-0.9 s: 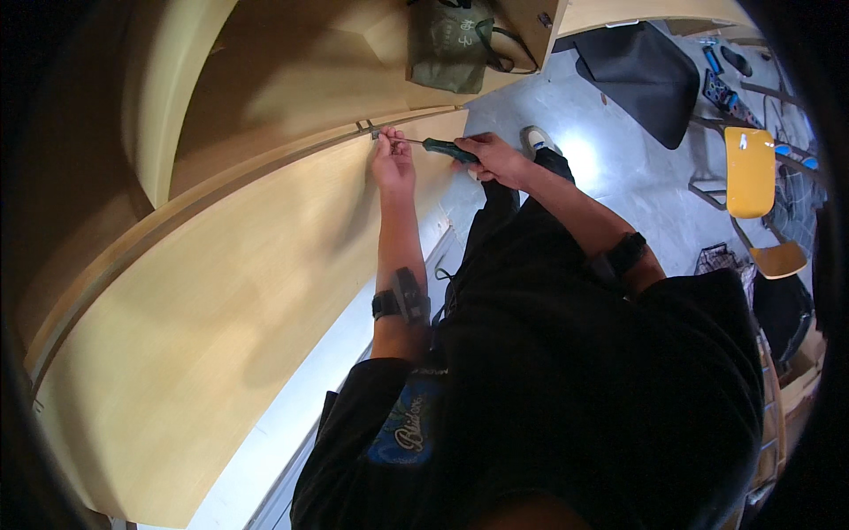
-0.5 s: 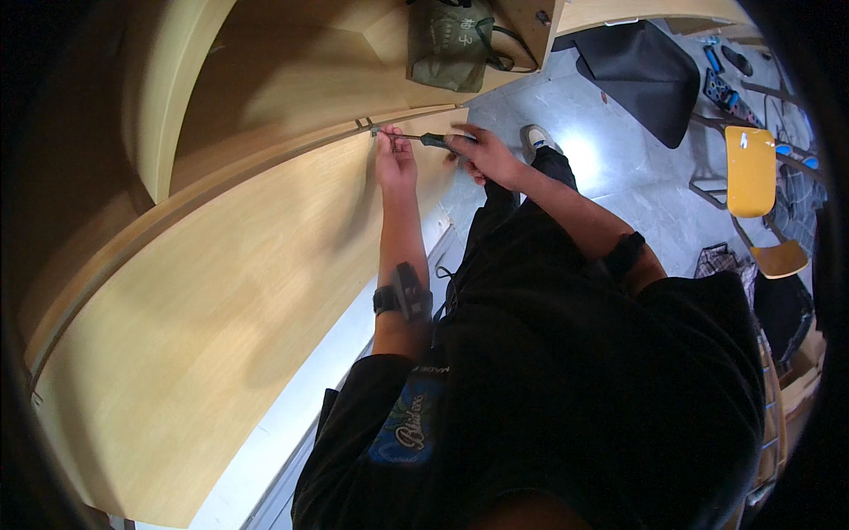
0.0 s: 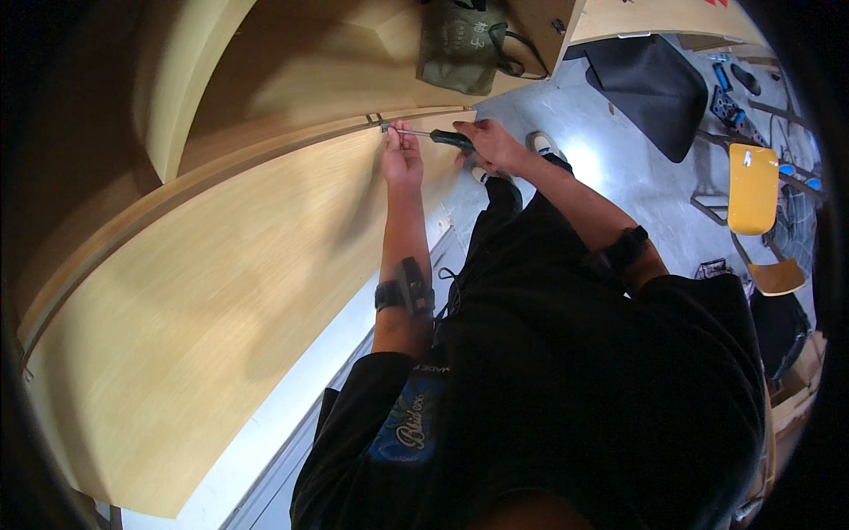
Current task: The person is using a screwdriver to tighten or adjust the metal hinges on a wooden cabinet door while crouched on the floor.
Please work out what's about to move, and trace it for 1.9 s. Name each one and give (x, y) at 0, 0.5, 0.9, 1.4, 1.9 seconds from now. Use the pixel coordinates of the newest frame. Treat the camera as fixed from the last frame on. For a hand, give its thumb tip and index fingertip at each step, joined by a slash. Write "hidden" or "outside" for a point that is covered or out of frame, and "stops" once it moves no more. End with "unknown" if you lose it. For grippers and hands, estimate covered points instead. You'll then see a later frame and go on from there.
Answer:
right hand: (459, 135)/(456, 126) (456, 127)/(453, 118) (452, 117)/(451, 126) (451, 117)/(453, 125) (453, 136)/(452, 130)

